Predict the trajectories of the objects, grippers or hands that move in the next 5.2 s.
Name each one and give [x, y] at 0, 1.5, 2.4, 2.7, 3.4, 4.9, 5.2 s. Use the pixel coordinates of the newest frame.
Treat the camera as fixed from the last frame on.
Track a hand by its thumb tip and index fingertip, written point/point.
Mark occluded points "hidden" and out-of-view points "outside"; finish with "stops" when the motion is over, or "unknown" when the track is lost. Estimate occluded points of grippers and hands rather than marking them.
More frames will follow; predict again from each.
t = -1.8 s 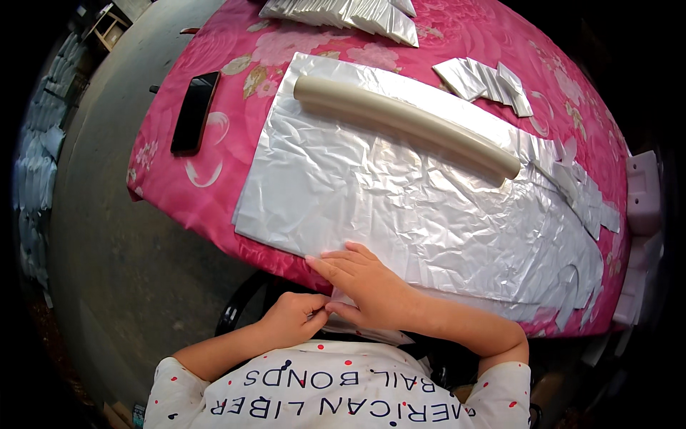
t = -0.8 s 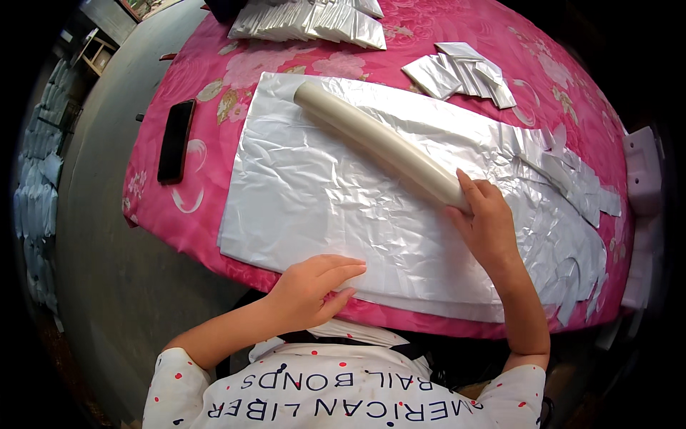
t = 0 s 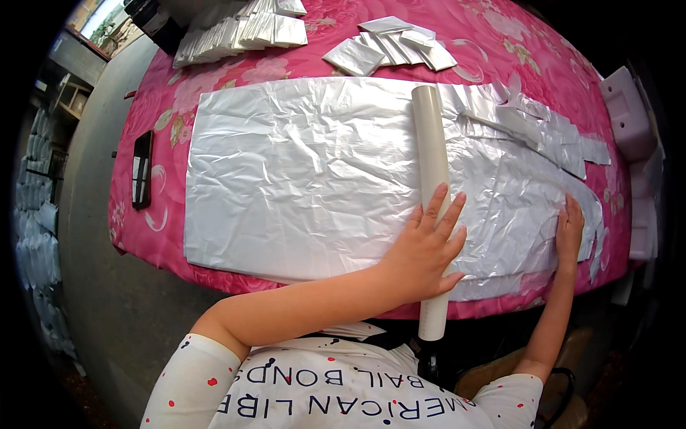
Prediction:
translucent white plastic bag: [397, 182] [383, 207] [393, 212] [391, 212] [353, 196] [347, 183] [347, 183]
left hand: [457, 275]/[461, 231] [343, 273]/[338, 274] [380, 301]/[353, 283] [371, 286]/[338, 271] [245, 201]/[241, 194] [421, 253]/[420, 203] [419, 255]/[420, 204]
right hand: [564, 210]/[568, 196] [387, 306]/[398, 273] [367, 302]/[377, 287] [399, 281]/[407, 278] [547, 251]/[549, 250] [455, 110]/[443, 113] [496, 60]/[479, 50]

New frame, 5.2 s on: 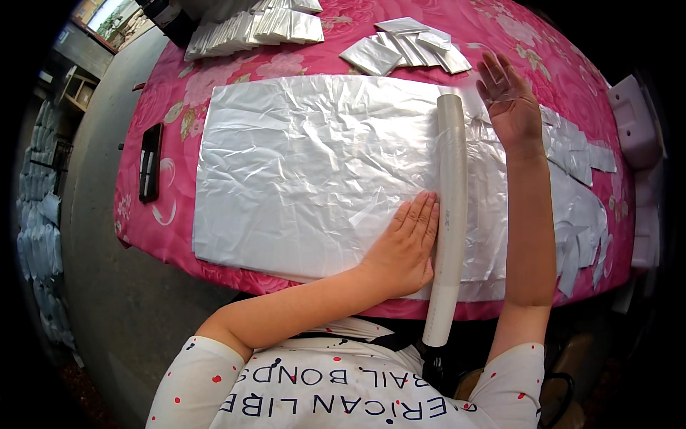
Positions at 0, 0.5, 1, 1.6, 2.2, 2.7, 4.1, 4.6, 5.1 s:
off-white plastic pipe: [452, 214] [452, 214] [447, 212] [338, 211] [273, 209] [241, 202] [224, 173] [232, 169] [234, 172]
translucent white plastic bag: [359, 182] [344, 180] [344, 186] [301, 187] [277, 181] [257, 180] [235, 143] [238, 146] [240, 149]
left hand: [430, 256]/[433, 206] [430, 256]/[430, 208] [339, 219]/[312, 165] [229, 213]/[230, 162] [257, 261]/[240, 213] [228, 277]/[209, 233] [263, 305]/[261, 281] [259, 298]/[265, 273] [260, 297]/[270, 268]
right hand: [511, 66]/[494, 55] [259, 246]/[248, 207] [452, 220]/[461, 177] [261, 277]/[243, 236] [274, 244]/[249, 200] [273, 219]/[254, 188] [224, 217]/[250, 206] [252, 254]/[259, 251] [259, 250]/[265, 251]

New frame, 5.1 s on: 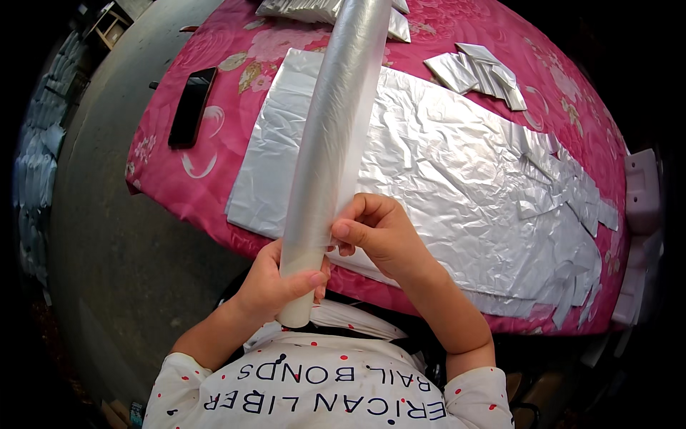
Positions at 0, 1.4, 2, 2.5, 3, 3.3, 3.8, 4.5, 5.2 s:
off-white plastic pipe: [330, 139] [352, 145] [386, 172] [418, 164] [412, 182] [408, 173] [359, 154] [354, 176] [396, 176]
translucent white plastic bag: [338, 118] [359, 130] [378, 135] [413, 130] [407, 168] [413, 141] [375, 167] [371, 163] [414, 156]
left hand: [321, 278]/[328, 248] [332, 276]/[330, 254] [343, 302]/[347, 290] [310, 235]/[311, 201] [334, 300]/[345, 252] [328, 275]/[345, 232] [257, 232]/[289, 215] [307, 282]/[283, 208] [328, 245]/[341, 235]
right hand: [337, 226]/[337, 229] [395, 207]/[383, 145] [358, 228]/[340, 190] [373, 221]/[337, 171] [382, 224]/[357, 181] [392, 202]/[366, 161] [437, 165]/[396, 156] [355, 209]/[357, 214] [339, 235]/[343, 197]

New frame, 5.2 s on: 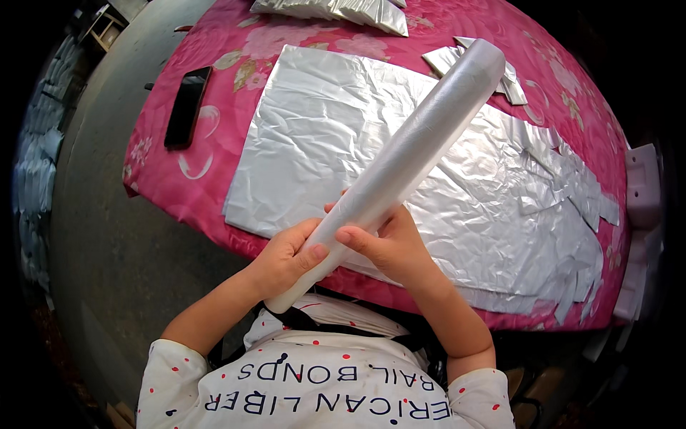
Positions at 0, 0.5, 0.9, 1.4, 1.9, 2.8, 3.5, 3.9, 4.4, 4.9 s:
off-white plastic pipe: [394, 174] [379, 209] [336, 257] [337, 256] [336, 259] [374, 207] [384, 182] [434, 165] [400, 232] [416, 102]
translucent white plastic bag: [413, 152] [403, 187] [357, 241] [363, 232] [374, 224] [402, 192] [405, 185] [404, 197] [405, 193] [401, 192]
left hand: [326, 246]/[340, 235] [328, 284]/[325, 259] [305, 309]/[306, 295] [297, 305]/[305, 304] [299, 306]/[311, 302] [343, 211]/[361, 179] [375, 311]/[401, 265] [375, 310]/[402, 267] [364, 292]/[397, 278] [375, 301]/[405, 286]
right hand: [337, 236]/[341, 196] [290, 293]/[289, 262] [398, 195]/[406, 183] [433, 167]/[431, 175] [439, 165]/[442, 175] [462, 115]/[460, 122] [440, 182]/[448, 150] [471, 214]/[474, 173] [455, 255]/[447, 220] [455, 134]/[446, 99]

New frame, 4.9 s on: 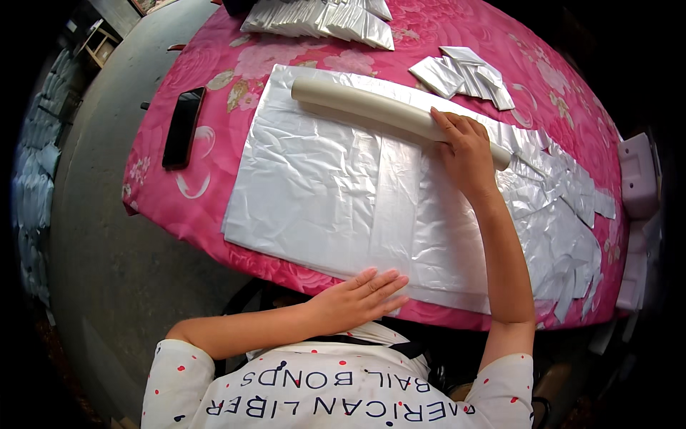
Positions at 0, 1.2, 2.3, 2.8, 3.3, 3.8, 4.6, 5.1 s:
translucent white plastic bag: [394, 204] [405, 187] [400, 182] [388, 227] [389, 205] [396, 202] [393, 204] [349, 260]
left hand: [374, 310]/[402, 295] [387, 222]/[382, 176] [380, 221]/[395, 196] [371, 261]/[386, 246] [380, 221]/[371, 192] [395, 228]/[396, 178] [412, 238]/[394, 171] [315, 316]/[322, 308]
right hand: [445, 144]/[434, 111] [409, 215]/[413, 227] [424, 218]/[410, 187] [405, 259]/[394, 244] [400, 210]/[404, 218] [399, 197]/[406, 219] [399, 203]/[401, 173] [339, 271]/[348, 222]

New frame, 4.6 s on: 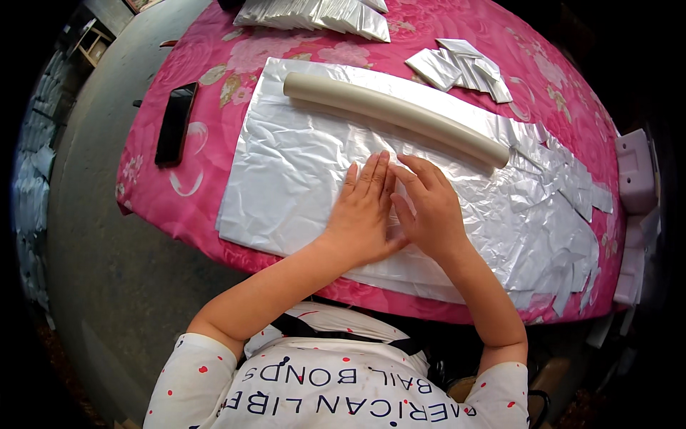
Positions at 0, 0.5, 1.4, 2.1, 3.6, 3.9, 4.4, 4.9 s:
translucent white plastic bag: [390, 198] [346, 256] [467, 95] [346, 244] [352, 268] [343, 317] [346, 329] [395, 230]
left hand: [409, 233]/[390, 165] [312, 313]/[319, 305] [328, 299]/[333, 288] [333, 252]/[327, 209] [340, 277]/[350, 268] [343, 307]/[350, 296] [346, 316]/[352, 300] [359, 244]/[367, 231]
right hand: [396, 197]/[398, 166] [336, 267]/[345, 217] [488, 81]/[481, 76] [354, 230]/[349, 196] [367, 282]/[371, 248] [358, 326]/[351, 317] [378, 340]/[377, 333] [430, 244]/[435, 233]

